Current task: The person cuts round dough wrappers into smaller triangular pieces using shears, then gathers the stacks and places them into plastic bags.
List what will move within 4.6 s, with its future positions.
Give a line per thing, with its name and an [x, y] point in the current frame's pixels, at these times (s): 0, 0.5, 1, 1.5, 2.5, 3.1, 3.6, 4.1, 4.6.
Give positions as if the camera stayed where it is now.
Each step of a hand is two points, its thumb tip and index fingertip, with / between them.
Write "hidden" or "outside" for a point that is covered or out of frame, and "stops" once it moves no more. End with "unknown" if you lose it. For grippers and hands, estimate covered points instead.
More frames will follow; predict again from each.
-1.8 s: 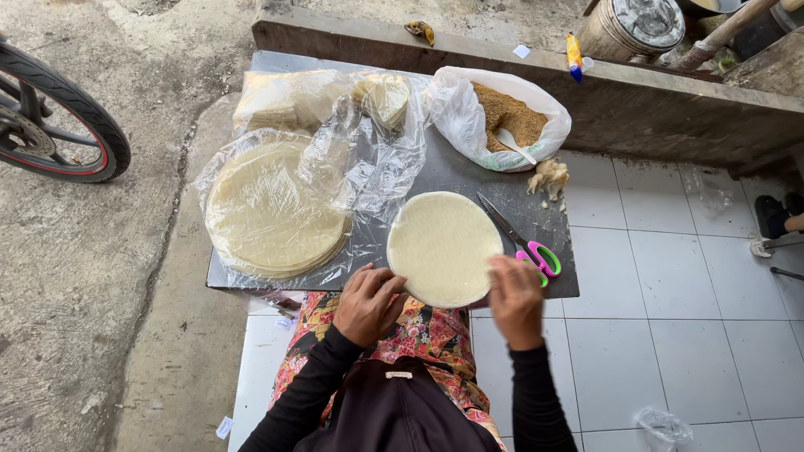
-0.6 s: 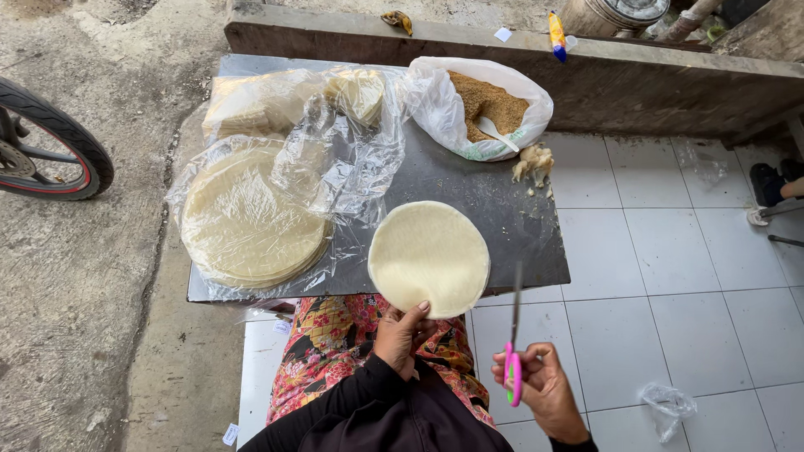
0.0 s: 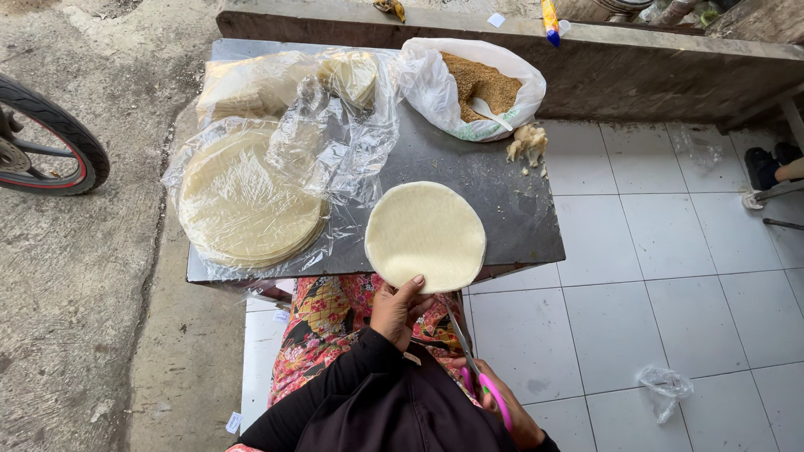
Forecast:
pink and green scissors: [472, 364] [450, 343] [446, 338] [448, 330] [446, 329] [446, 317] [443, 317] [438, 286] [434, 288]
left hand: [418, 278]/[418, 272] [419, 282]/[421, 276] [416, 286]/[419, 281] [421, 289]/[423, 288] [423, 288]/[425, 289] [424, 290]/[428, 292] [426, 291]/[429, 293] [424, 289]/[427, 289] [422, 289]/[425, 287]
right hand: [484, 390]/[458, 362] [452, 369]/[439, 334] [447, 366]/[436, 330] [454, 357]/[434, 329] [442, 344]/[433, 338] [442, 332]/[432, 324] [430, 328]/[430, 326] [434, 297]/[423, 291] [425, 298]/[422, 301]

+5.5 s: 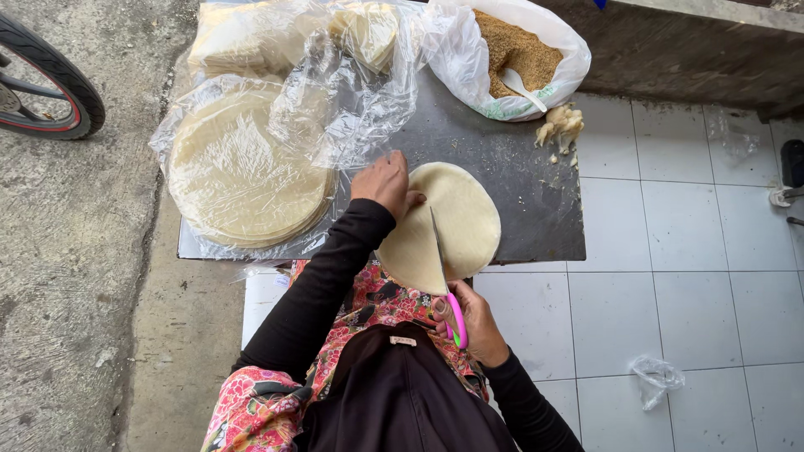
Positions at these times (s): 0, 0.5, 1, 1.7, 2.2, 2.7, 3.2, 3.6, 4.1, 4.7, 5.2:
pink and green scissors: [448, 291] [452, 286] [454, 270] [454, 270] [448, 251] [445, 249] [439, 230] [439, 231] [522, 228] [538, 215] [565, 244]
half-round stack of dough wrappers: hidden hidden hidden hidden hidden hidden hidden hidden [402, 244] [370, 265] [368, 232]
left hand: [422, 196]/[397, 168] [428, 188]/[410, 178] [418, 202]/[404, 171] [417, 188]/[411, 179] [415, 182]/[414, 181] [415, 180]/[413, 181] [415, 183]/[415, 182] [416, 182]/[415, 183] [400, 207]/[400, 202] [383, 227]/[371, 219] [371, 178]/[367, 172]
right hand: [438, 300]/[434, 293] [444, 297]/[436, 294] [452, 279]/[442, 282] [442, 284]/[441, 282] [446, 260]/[442, 272] [435, 264]/[435, 268] [437, 238]/[433, 252] [427, 242]/[428, 251] [505, 248]/[524, 220] [531, 232]/[556, 217] [548, 264]/[573, 245]

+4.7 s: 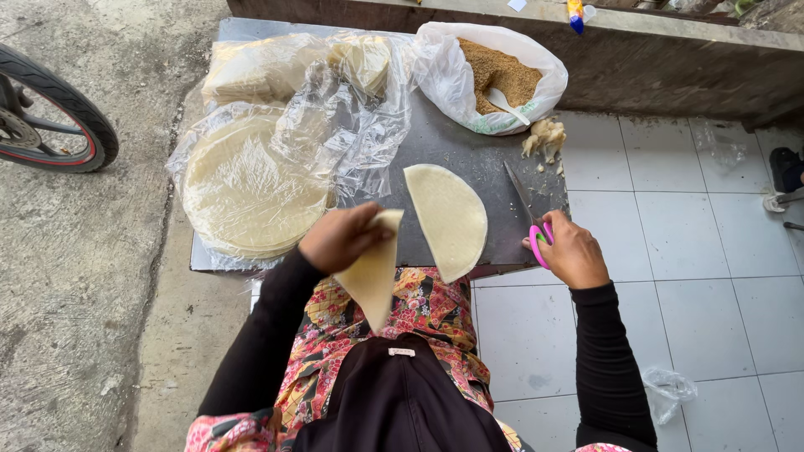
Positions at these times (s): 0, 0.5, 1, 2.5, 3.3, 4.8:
pink and green scissors: [530, 221] [557, 246] [562, 278] [497, 357] [473, 318] [465, 304]
stack of pale dough wrappers: [448, 220] [448, 220] [448, 220] [432, 246] [430, 245] [429, 240]
half-round stack of dough wrappers: [373, 270] [370, 242] [361, 234] stops
left hand: [385, 232]/[374, 225] [373, 190]/[369, 185] [461, 328]/[458, 305] [413, 290]/[408, 278] [419, 286]/[410, 274] [421, 285]/[417, 276]
right hand: [524, 237]/[548, 223] [542, 266]/[564, 247] [546, 295]/[558, 274] [502, 374]/[478, 354] [477, 337]/[463, 323] [462, 322]/[459, 316]

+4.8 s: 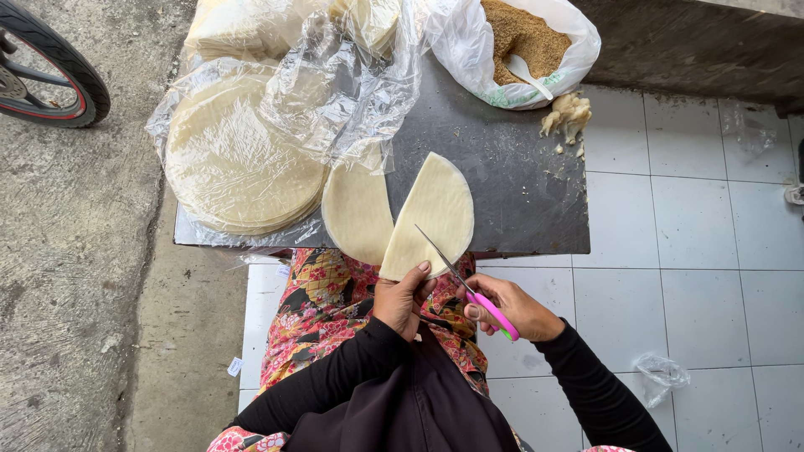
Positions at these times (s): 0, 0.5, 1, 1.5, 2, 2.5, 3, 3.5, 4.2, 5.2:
pink and green scissors: [467, 288] [465, 282] [462, 274] [463, 269] [477, 279] [514, 295] [518, 296] [542, 306] [529, 316] [483, 325]
stack of pale dough wrappers: [432, 218] [433, 219] [434, 217] [441, 208] [439, 201] [439, 201] [439, 201] [439, 196] [458, 215] [434, 219]
triangular stack of dough wrappers: hidden hidden hidden [415, 256] [418, 280] [330, 216] [264, 188] [259, 183] stops
left hand: [422, 265]/[418, 255] [424, 267]/[422, 256] [425, 268]/[423, 258] [427, 270]/[424, 259] [422, 299]/[423, 278] [328, 222]/[318, 206] [255, 186]/[216, 151] [447, 248]/[459, 228] [422, 252]/[435, 242] [419, 241]/[404, 224]
right hand: [463, 308]/[460, 299] [459, 305]/[464, 298] [457, 296]/[457, 287] [453, 294]/[459, 281] [474, 310]/[473, 284] [502, 318]/[504, 297] [507, 317]/[508, 298] [526, 319]/[525, 298] [513, 332]/[514, 312] [472, 340]/[471, 321]

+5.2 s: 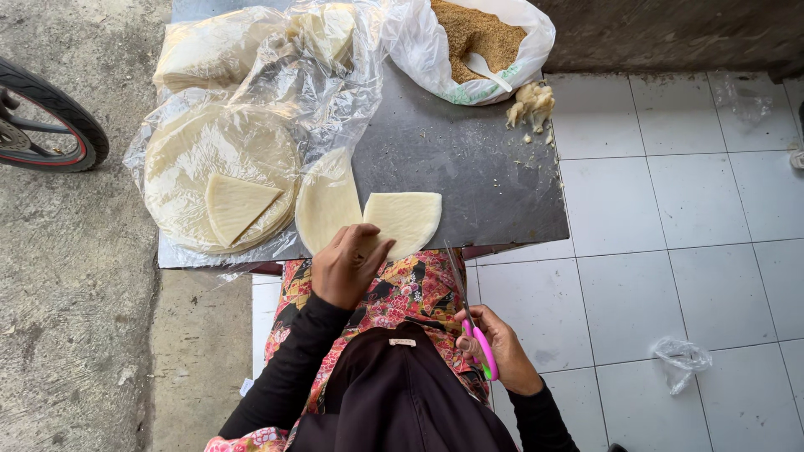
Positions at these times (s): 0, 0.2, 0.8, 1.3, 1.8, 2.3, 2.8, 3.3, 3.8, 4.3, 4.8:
pink and green scissors: [470, 321] [489, 315] [501, 317] [460, 324] [451, 293] [454, 289] [453, 288] [454, 279] [450, 274] [448, 256] [448, 256]
stack of pale dough wrappers: [404, 221] [430, 208] [438, 212] [429, 215] [431, 219] [431, 219] [435, 216] [434, 217] [435, 217] [435, 216] [442, 215]
left hand: [392, 243]/[376, 229] [438, 201]/[429, 193] [411, 223]/[397, 205] [413, 233]/[389, 196] [416, 237]/[399, 202] [415, 240]/[394, 197] [417, 241]/[411, 217] stops
right hand: [460, 338]/[459, 319] [479, 332]/[477, 314] [488, 331]/[486, 314] [462, 338]/[448, 325] [444, 305]/[438, 295] [447, 300]/[439, 297] [442, 301]/[443, 305] [448, 290]/[443, 294] [437, 285]/[440, 288] [442, 266]/[441, 273] [436, 268]/[437, 266]

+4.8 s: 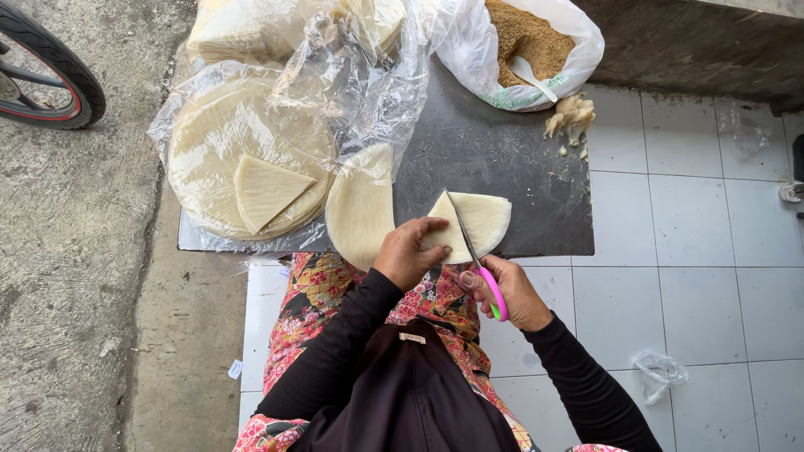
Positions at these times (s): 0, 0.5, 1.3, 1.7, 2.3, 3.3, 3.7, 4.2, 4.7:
pink and green scissors: [477, 264] [481, 276] [540, 316] [538, 317] [534, 314] [523, 315] [513, 312] stops
stack of pale dough wrappers: [477, 222] [484, 220] [486, 214] [487, 214] [489, 218] [270, 197] stops
half-round stack of dough wrappers: [359, 208] [359, 208] [359, 208] [359, 208] [359, 208] [359, 208] [372, 232] [366, 215] [367, 220]
triangular stack of dough wrappers: [443, 231] [437, 240] [480, 216] [483, 216] [487, 219] [270, 197] stops
left hand: [447, 249]/[443, 223] [438, 240]/[437, 217] [505, 253]/[479, 204] [480, 230]/[464, 208] [469, 215]/[463, 195] [265, 178]/[265, 138] [393, 203]/[404, 186] [387, 186]/[362, 155] [386, 177]/[379, 155]
right hand: [465, 276]/[463, 272] [476, 292]/[468, 281] [537, 325]/[519, 309] [534, 326]/[517, 312] [526, 324]/[512, 310] [514, 326]/[503, 311] [505, 325]/[495, 310] [501, 327]/[492, 313] [498, 328]/[493, 312]

